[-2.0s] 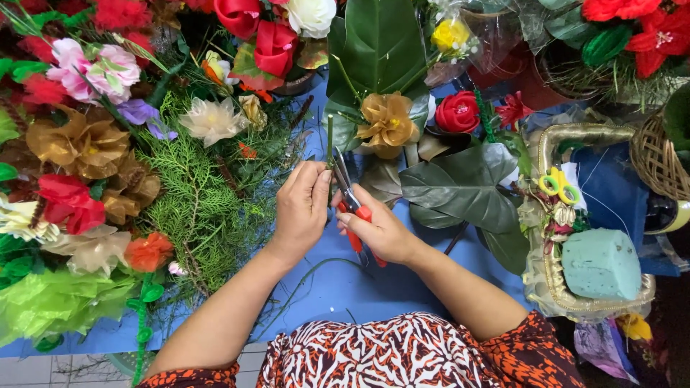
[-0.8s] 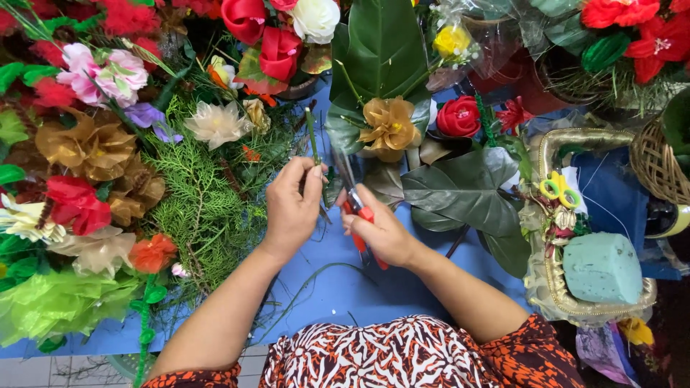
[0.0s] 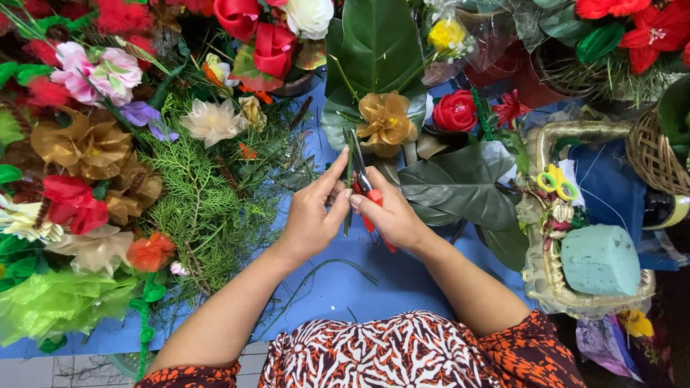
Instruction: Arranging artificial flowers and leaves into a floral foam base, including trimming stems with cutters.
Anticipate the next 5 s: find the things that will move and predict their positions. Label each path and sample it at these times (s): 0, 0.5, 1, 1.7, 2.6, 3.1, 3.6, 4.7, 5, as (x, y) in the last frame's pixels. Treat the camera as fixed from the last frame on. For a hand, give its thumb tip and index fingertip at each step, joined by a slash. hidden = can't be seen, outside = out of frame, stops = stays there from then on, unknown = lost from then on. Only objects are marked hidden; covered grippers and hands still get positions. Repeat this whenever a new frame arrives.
red-handled cutters: (363, 185) (363, 187) (364, 189) (364, 189) (339, 221) (333, 232) stops
green stem piece: (348, 194) (351, 196) (353, 193) (352, 192) (283, 143) (282, 140) (289, 98) (276, 100) (306, 102)
left hand: (344, 194)/(345, 152) (347, 198)/(350, 154) (349, 199)/(348, 157) (350, 205)/(349, 159) (287, 157)/(284, 135) (288, 149)/(276, 130) (301, 107)/(304, 102) (283, 105)/(284, 100) (305, 105)/(308, 103)
right hand: (356, 196)/(352, 184) (355, 196)/(353, 190) (355, 198)/(352, 193) (354, 202)/(353, 196) (341, 247)/(342, 212) (319, 252)/(327, 210) (374, 184)/(373, 176) (371, 181)/(377, 160) (371, 183)/(376, 162)

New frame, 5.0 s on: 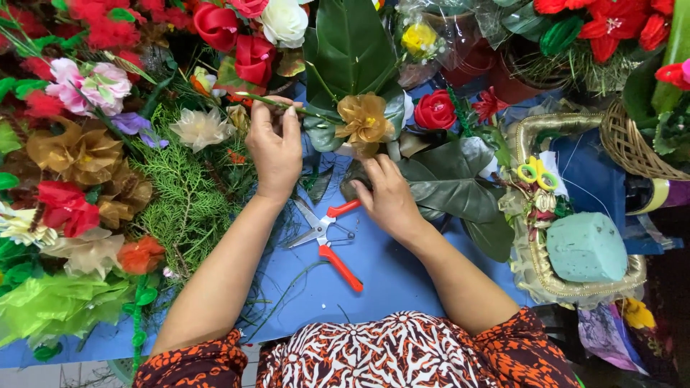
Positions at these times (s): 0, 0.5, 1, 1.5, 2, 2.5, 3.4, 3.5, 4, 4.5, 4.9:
green stem piece: (285, 106) (249, 92) (261, 53) (265, 38) (260, 53) (281, 61) (402, 26) (391, 23) (363, 30) (353, 54) (349, 57)
left hand: (284, 109)/(286, 106) (256, 100)/(260, 95) (269, 59)/(270, 55) (269, 42)/(267, 42) (272, 62)/(267, 69) (293, 72)/(294, 77) (314, 75)/(321, 61) (313, 80)/(326, 68) (298, 74)/(304, 59) (308, 71)/(314, 57) (297, 68)/(304, 53)
right hand: (354, 181)/(358, 161) (354, 177)/(362, 158) (348, 176)/(361, 159) (353, 154)/(365, 156) (350, 161)/(356, 157) (396, 132)/(391, 125) (404, 28)/(398, 21) (398, 21)/(389, 14) (362, 42)/(362, 47) (356, 63)/(361, 64) (351, 63)/(355, 67)

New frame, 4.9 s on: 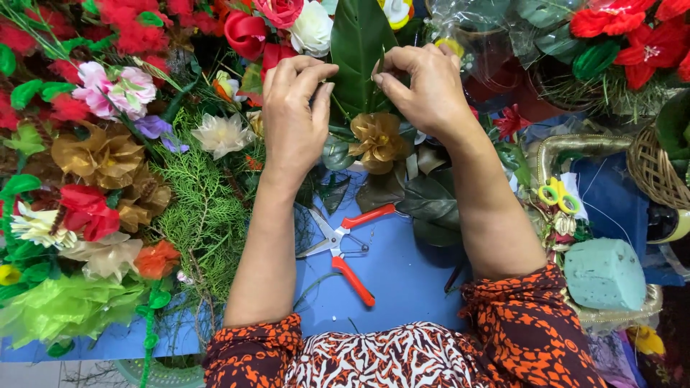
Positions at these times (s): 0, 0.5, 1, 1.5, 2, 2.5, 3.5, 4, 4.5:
green stem piece: (377, 71) (401, 54) (427, 48) (412, 73) (401, 80) (401, 82) (403, 88) stops
left hand: (327, 82)/(334, 68) (329, 84)/(336, 70) (324, 87)/(320, 89) (327, 83)/(320, 79) (330, 85)/(320, 87) (333, 92)/(327, 88) (354, 99)/(335, 86) (351, 101)/(336, 95) (351, 102)/(337, 94)
right hand: (378, 77)/(382, 81) (404, 59)/(402, 62) (448, 21)/(438, 23) (374, 76)/(385, 66) (368, 85)/(380, 85) (367, 84)/(379, 86) (370, 92)/(385, 94) stops

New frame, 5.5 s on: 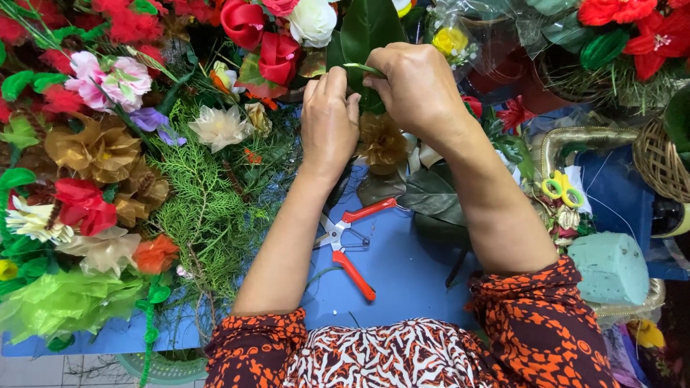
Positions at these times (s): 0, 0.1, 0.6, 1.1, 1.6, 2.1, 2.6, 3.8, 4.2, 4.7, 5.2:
green stem piece: (402, 79) (402, 79) (405, 71) (412, 50) (498, 42) (469, 126) (475, 57) (383, 69) (378, 71) (377, 71) (374, 75)
green stem piece: (372, 91) (372, 90) (374, 82) (381, 68) (403, 126) (424, 179) (411, 174) stops
right hand: (371, 77)/(379, 77) (371, 77)/(379, 77) (372, 69)/(384, 69) (379, 49)/(397, 51) (452, 37)/(447, 55) (438, 133)/(461, 136) (464, 79)/(474, 79) (377, 73)/(380, 66) (373, 76)/(377, 76) (373, 78)/(379, 79) (371, 80)/(382, 84)

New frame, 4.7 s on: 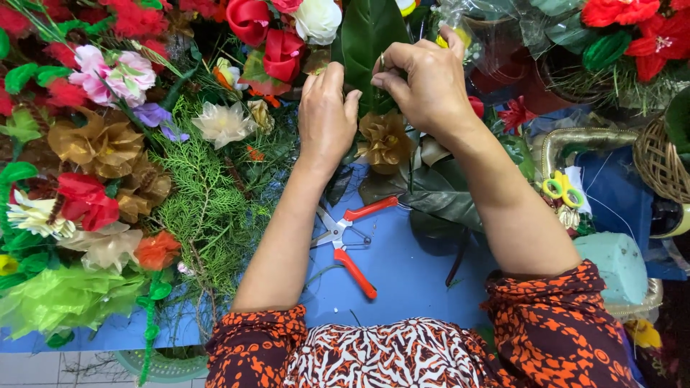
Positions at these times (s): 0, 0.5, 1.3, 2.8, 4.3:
green stem piece: (381, 69) (378, 74) (379, 74) (374, 84) (374, 84)
left hand: (357, 93)/(343, 87) (356, 94)/(343, 87) (356, 94)/(343, 88) (360, 92)/(341, 68) (342, 94)/(329, 94)
right hand: (377, 76)/(382, 78) (374, 78)/(386, 83) (375, 72)/(384, 75) (424, 47)/(417, 42) (420, 77)/(423, 75)

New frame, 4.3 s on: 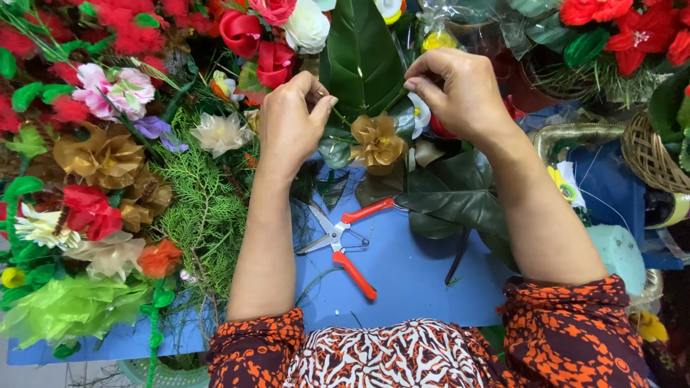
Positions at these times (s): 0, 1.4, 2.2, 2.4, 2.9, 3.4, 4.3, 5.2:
green stem piece: (362, 88) (361, 80) (440, 149) (434, 178) (414, 188) (412, 182) stops
green stem piece: (406, 172) (406, 172) (406, 172) (406, 172) (406, 172) (451, 120) (398, 34) (399, 31)
left hand: (334, 100)/(321, 101) (348, 97)/(333, 97) stops
right hand: (408, 80)/(410, 79) (358, 72)/(363, 72) (441, 112)/(442, 115) (435, 143)/(433, 130) (415, 152)/(423, 156) (453, 139)/(462, 144) (391, 40)/(397, 38) (391, 32)/(396, 30)

